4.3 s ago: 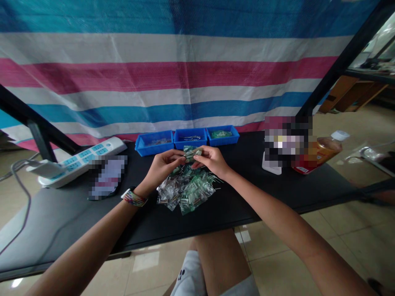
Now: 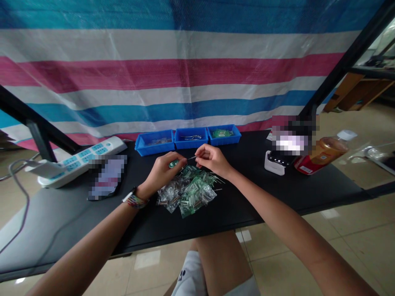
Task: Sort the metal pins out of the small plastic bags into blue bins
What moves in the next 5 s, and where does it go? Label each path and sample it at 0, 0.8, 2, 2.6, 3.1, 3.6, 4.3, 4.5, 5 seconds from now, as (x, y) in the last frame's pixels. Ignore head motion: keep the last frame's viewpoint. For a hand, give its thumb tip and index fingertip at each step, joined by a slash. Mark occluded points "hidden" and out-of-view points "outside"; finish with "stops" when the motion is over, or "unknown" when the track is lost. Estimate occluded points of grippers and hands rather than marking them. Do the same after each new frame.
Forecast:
small green plastic bag of pins: hidden hidden hidden (186, 171) (188, 160) (188, 156) (215, 134) (236, 128) (222, 133)
left hand: (187, 161)/(185, 166) (188, 161)/(186, 165) (185, 165)/(187, 163) (190, 176)/(195, 168) (185, 157)/(187, 158) (183, 159)/(185, 157) (183, 158)/(185, 153) (183, 161)/(187, 156) (184, 163)/(189, 159)
right hand: (194, 161)/(197, 156) (193, 157)/(197, 158) (207, 143)/(204, 139) (198, 160)/(194, 162) (193, 158)/(192, 152) (195, 153)/(190, 148) (219, 132)/(219, 131) (237, 129)/(235, 125) (227, 135)/(228, 136)

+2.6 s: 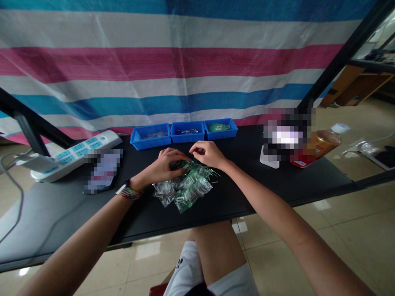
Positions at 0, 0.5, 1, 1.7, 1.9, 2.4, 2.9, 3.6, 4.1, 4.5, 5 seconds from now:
small green plastic bag of pins: (181, 164) (183, 153) (183, 149) (209, 126) (231, 121) (218, 126) stops
small green plastic bag of pins: hidden hidden hidden hidden hidden (198, 172) (198, 172) (198, 169) (192, 156) (187, 154) (186, 151)
left hand: (185, 169)/(190, 162) (180, 150)/(182, 152) (178, 152)/(181, 150) (179, 151)/(180, 146) (179, 154)/(182, 149) (180, 157)/(185, 153) (188, 168)/(192, 167) (190, 173)/(191, 169) (188, 161)/(184, 163) (186, 156)/(178, 167) (184, 153)/(182, 159)
right hand: (194, 154)/(190, 155) (189, 151)/(188, 146) (190, 146)/(185, 142) (215, 126)/(215, 125) (233, 123)/(231, 119) (223, 129)/(225, 130) (219, 132)/(219, 128) (197, 161)/(198, 162) (193, 149)/(195, 148) (188, 155)/(191, 152) (191, 155)/(186, 148)

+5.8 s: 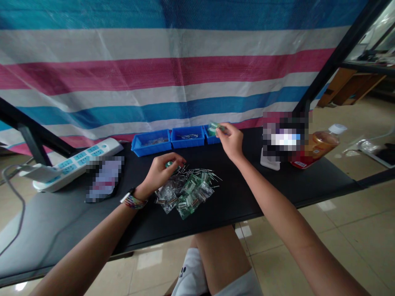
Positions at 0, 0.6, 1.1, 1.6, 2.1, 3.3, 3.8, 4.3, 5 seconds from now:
thin metal pin: hidden hidden hidden hidden (190, 163) (187, 157) (189, 150) hidden hidden
left hand: (183, 160)/(184, 165) (184, 162)/(184, 166) (186, 171)/(192, 171) (187, 171)/(192, 173) (186, 166)/(186, 166) (183, 160)/(182, 160) (180, 155)/(181, 158) (182, 159)/(183, 159) (188, 165)/(189, 161)
right hand: (216, 129)/(216, 127) (220, 133)/(222, 133) (203, 166)/(202, 167) (201, 169)/(199, 171) (195, 163)/(195, 163) (188, 155)/(191, 157) (192, 150)/(197, 149) (205, 143)/(202, 142) (204, 157)/(205, 158)

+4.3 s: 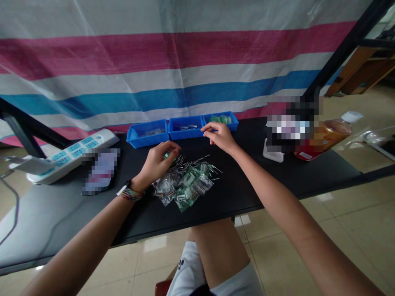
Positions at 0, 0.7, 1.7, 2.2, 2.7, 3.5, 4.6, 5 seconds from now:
thin metal pin: hidden (197, 146) (187, 151) (186, 149) (184, 148) (185, 150) hidden hidden
left hand: (179, 151)/(181, 151) (186, 157)/(187, 152) (182, 153)/(180, 159) (182, 151)/(181, 160) (180, 150)/(179, 161) (181, 151)/(180, 158) (177, 157)/(181, 156) (177, 157)/(180, 153)
right hand: (204, 134)/(201, 132) (203, 149)/(204, 149) (186, 149)/(191, 149) (185, 151)/(192, 148) (187, 148)/(191, 146) (186, 148)/(191, 146) (185, 157)/(179, 160) (185, 156)/(180, 159)

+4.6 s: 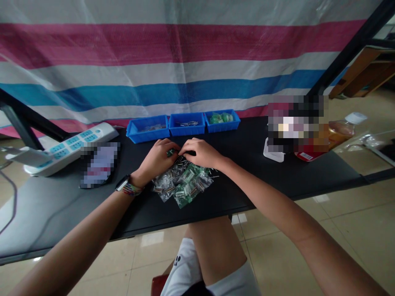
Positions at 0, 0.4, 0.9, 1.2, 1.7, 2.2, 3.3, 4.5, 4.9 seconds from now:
thin metal pin: hidden hidden (185, 152) (183, 149) (194, 148) (189, 148) (184, 145) hidden hidden
small green plastic bag of pins: (170, 153) (170, 153) (170, 153) (170, 153) (170, 153) (170, 153) (170, 153) (171, 148) (182, 147)
left hand: (177, 153)/(181, 153) (177, 153)/(180, 149) (181, 154)/(183, 155) (183, 153)/(182, 154) (183, 153)/(180, 159) (186, 153)/(182, 153) (180, 146)/(177, 154) (174, 145)/(168, 139) (182, 148)/(176, 142)
right hand: (185, 153)/(179, 156) (185, 152)/(180, 155) (191, 150)/(189, 152) (187, 151)/(188, 150) (197, 145)/(196, 142) (191, 143)/(191, 142) (186, 142)/(187, 143) (183, 148)/(183, 142) (182, 146)/(187, 144)

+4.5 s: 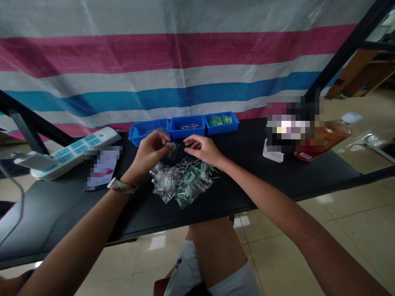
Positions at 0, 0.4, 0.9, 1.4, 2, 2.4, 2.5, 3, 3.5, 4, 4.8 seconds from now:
small green plastic bag of pins: (172, 150) (183, 149) (183, 147) (179, 142) (226, 110) (221, 120) stops
left hand: (175, 147)/(169, 142) (182, 150)/(176, 145) (175, 140)/(173, 158) (180, 145)/(178, 148) (181, 149)/(181, 151) (186, 162)/(189, 159) (183, 160)/(187, 157) (177, 159)/(183, 155) (184, 151)/(181, 149) (181, 147)/(178, 150) (179, 145)/(176, 150)
right hand: (184, 150)/(184, 144) (183, 148)/(188, 146) (183, 144)/(184, 143) (188, 144)/(183, 133) (225, 117)/(223, 115) (219, 125)/(223, 124) (218, 126)/(219, 124) (194, 149)/(191, 152) (187, 150)/(188, 151) (186, 146)/(189, 144) (184, 145)/(190, 144)

